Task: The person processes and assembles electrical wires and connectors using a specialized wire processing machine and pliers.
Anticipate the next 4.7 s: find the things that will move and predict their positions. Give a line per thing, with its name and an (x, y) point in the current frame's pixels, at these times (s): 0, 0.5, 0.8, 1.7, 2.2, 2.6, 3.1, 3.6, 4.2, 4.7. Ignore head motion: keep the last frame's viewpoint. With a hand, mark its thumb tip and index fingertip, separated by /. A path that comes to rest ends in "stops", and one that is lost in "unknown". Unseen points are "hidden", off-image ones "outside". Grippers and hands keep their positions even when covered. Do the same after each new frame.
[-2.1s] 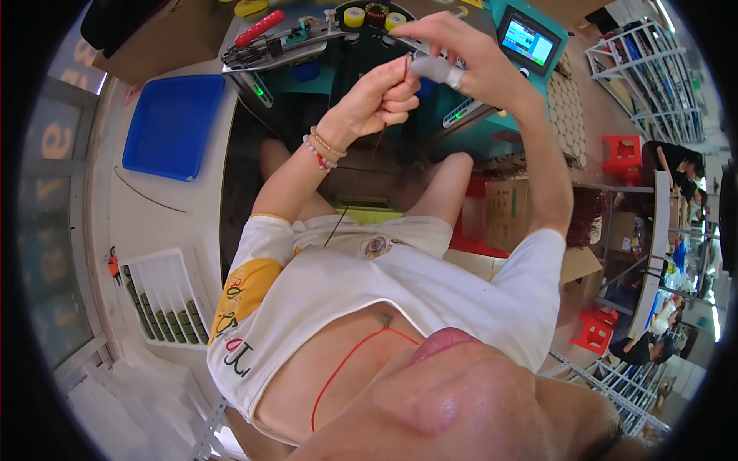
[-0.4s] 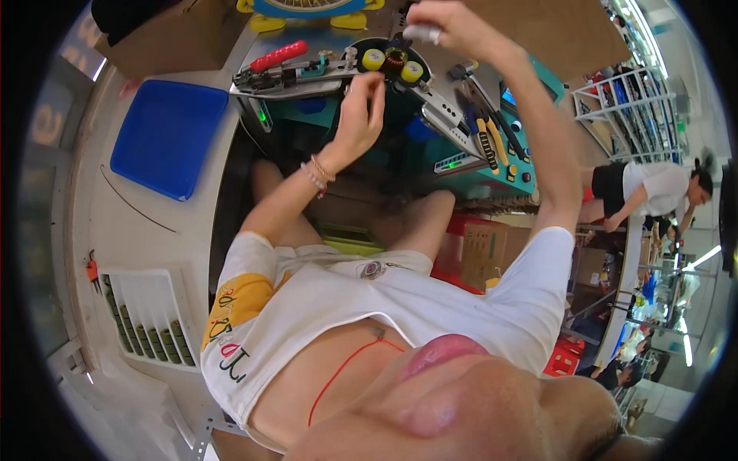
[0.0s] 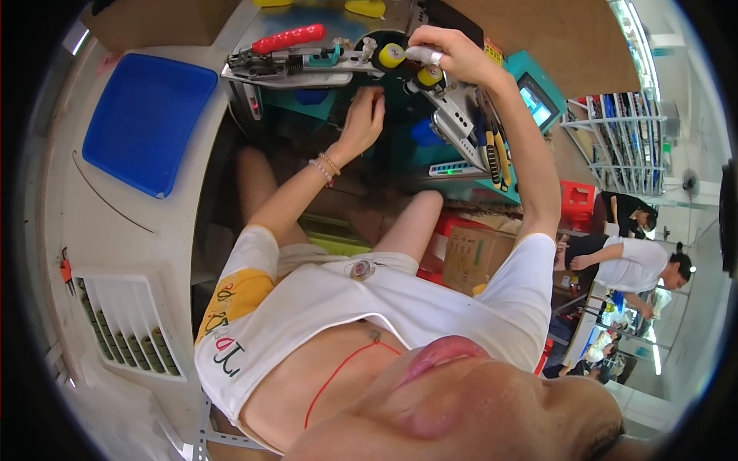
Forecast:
dark red copper wire: hidden hidden hidden hidden hidden hidden (374, 109) (359, 153) (402, 77) (382, 102)
left hand: (381, 99)/(381, 88) (393, 87)/(396, 79) (392, 88)/(395, 79) (387, 97)/(389, 87) (397, 90)/(401, 80) (382, 102)/(386, 91) (355, 143)/(357, 139) (317, 143)/(338, 157) (348, 146)/(354, 150) (367, 134)/(365, 132)
right hand: (428, 54)/(414, 46) (424, 58)/(417, 50) (430, 64)/(421, 54) (430, 58)/(418, 52) (442, 64)/(423, 50) (426, 86)/(414, 48) (386, 116)/(380, 88) (382, 92)/(385, 85) (439, 9)/(429, 11) (397, 128)/(391, 107)

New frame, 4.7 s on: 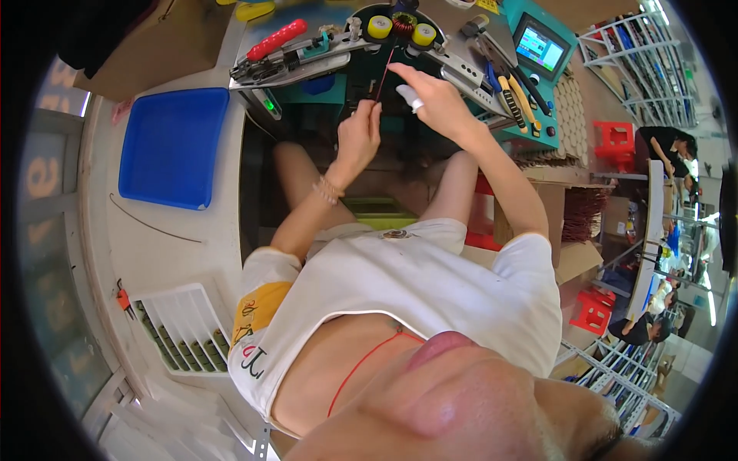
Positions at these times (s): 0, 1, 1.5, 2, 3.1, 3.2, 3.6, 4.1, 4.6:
green toroidal ring core: (402, 23) (402, 23) (402, 23) (402, 23) (402, 23) (402, 23) (394, 23) (385, 24) (391, 20)
dark red copper wire: (385, 75) (391, 29) (387, 28) (382, 7) (393, 32) (390, 31) (401, 26) (392, 22) (399, 12)
left hand: (380, 108)/(378, 107) (385, 39)/(369, 26) (380, 65)/(374, 75) outside (387, 63)/(379, 54) (390, 58)/(386, 52) (411, 4)/(419, 11) (388, 36)/(371, 22) (395, 24)/(380, 5)
right hand: (406, 95)/(393, 76) (427, 24)/(415, 18) (455, 152)/(447, 147) (396, 111)/(390, 110) (486, 127)/(474, 112) (488, 136)/(477, 122) (481, 146)/(473, 132) (404, 21)/(391, 4) (424, 12)/outside

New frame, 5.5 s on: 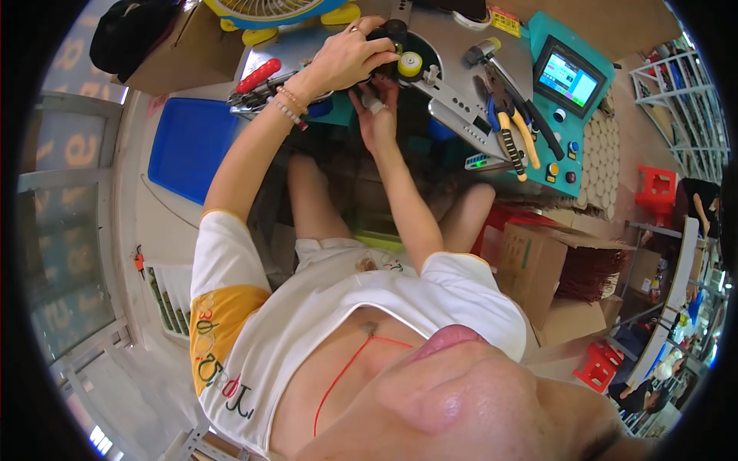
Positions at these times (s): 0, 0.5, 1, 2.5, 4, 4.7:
green toroidal ring core: (387, 53) (388, 50) (372, 38) (348, 203) (395, 54) (392, 58)
dark red copper wire: (383, 46) (387, 46) (376, 32) (366, 174) hidden hidden
red-handled toggle clamp lever: (258, 75) (256, 73) (227, 102) (228, 106) (209, 77) (260, 77)
left hand: (390, 57)/(387, 48) (313, 38)/(295, 49) (277, 49)/(292, 42) (348, 154)/(371, 152) (203, 45)/(225, 67) (348, 199)/(349, 194)
right hand: (366, 95)/(381, 72) (405, 67)/(396, 44) (370, 62)/(380, 38) (390, 200)/(364, 187) (418, 64)/(397, 50) (610, 281)/(614, 274)

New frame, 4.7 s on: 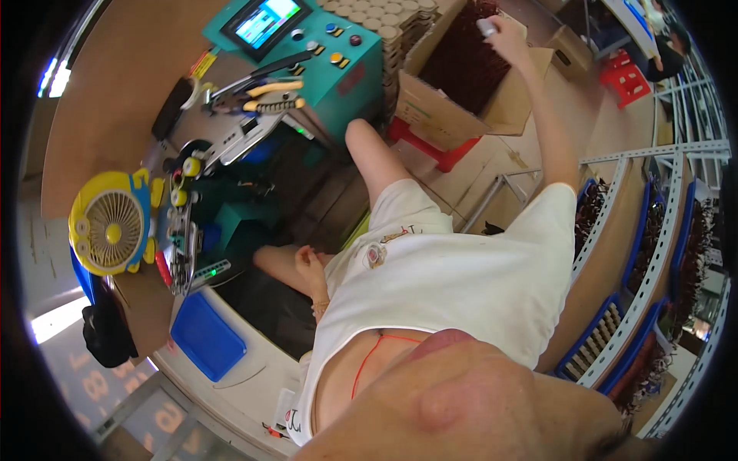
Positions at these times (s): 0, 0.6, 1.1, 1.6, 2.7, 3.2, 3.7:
left hand: (305, 248)/(303, 245) (307, 245)/(306, 241) (310, 241)/(310, 236) (311, 250)/(310, 246) (313, 250)/(312, 245) (303, 254)/(302, 250) (209, 233)/(203, 200)
right hand: (485, 29)/(480, 21) (469, 24)/(477, 25) (472, 24)/(476, 23) (458, 24)/(459, 13) (484, 7)/outside outside (176, 216)/(157, 232)

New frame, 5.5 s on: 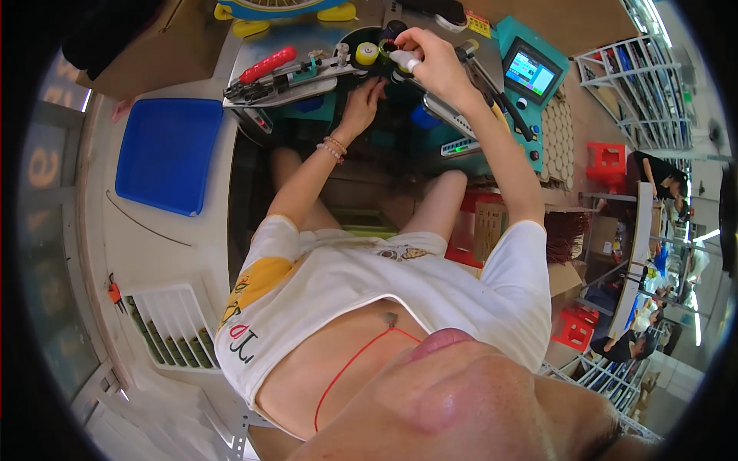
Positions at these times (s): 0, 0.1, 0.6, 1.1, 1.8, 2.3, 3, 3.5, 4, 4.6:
dark red copper wire: (389, 50) (389, 70) (394, 157) (393, 162) (415, 10) (409, 10) (372, 75) (360, 119) (364, 116) (395, 34)
left hand: (384, 84)/(383, 76) (386, 89)/(388, 85) (391, 103)/(402, 112) (361, 110)/(365, 96) (395, 63)/(377, 40) (399, 65)/(380, 44) (393, 61)/(374, 41) (389, 65)/(372, 42) (397, 67)/(380, 43) (401, 62)/(377, 49)
right hand: (400, 59)/(397, 49) (403, 65)/(397, 47) (407, 71)/(396, 51) (396, 100)/(390, 97) (402, 28)/(402, 15) (385, 14)/(379, 8) (360, 92)/(357, 103) (365, 66)/(358, 70) (367, 67)/(357, 65) outside

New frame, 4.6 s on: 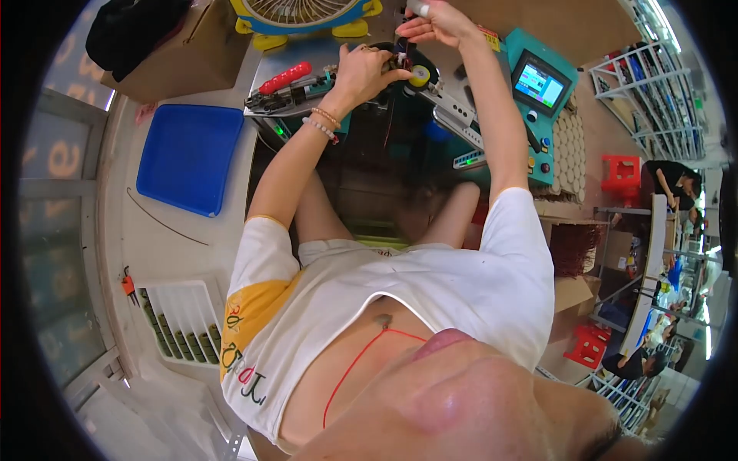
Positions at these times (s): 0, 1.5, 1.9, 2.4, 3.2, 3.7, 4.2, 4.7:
green toroidal ring core: (400, 63) (394, 63) (394, 63) (394, 63) (394, 63) (398, 66) (401, 66) (391, 135)
dark red copper wire: (404, 48) (407, 50) (389, 134) (408, 91) (387, 106) (376, 113) (379, 103) (384, 196)
red-handled toggle clamp lever: (285, 77) (285, 77) (285, 77) (285, 77) (285, 77) (285, 69) (229, 71) (294, 77)
left hand: (409, 76)/(387, 64) (379, 118)/(400, 125) (390, 108)/(387, 87) (404, 105)/(412, 102) (378, 105)/(377, 122) (330, 55)/(309, 62) (218, 39)/(232, 65) (355, 78)/(365, 68)
right hand: (406, 2)/(402, 14) (398, 46)/(385, 36) (424, 110)/(390, 83) (425, 35)/(405, 30) (455, 135)/(448, 117) (410, 78)/(400, 59) (415, 76)/(400, 56) (401, 130)/(384, 121)

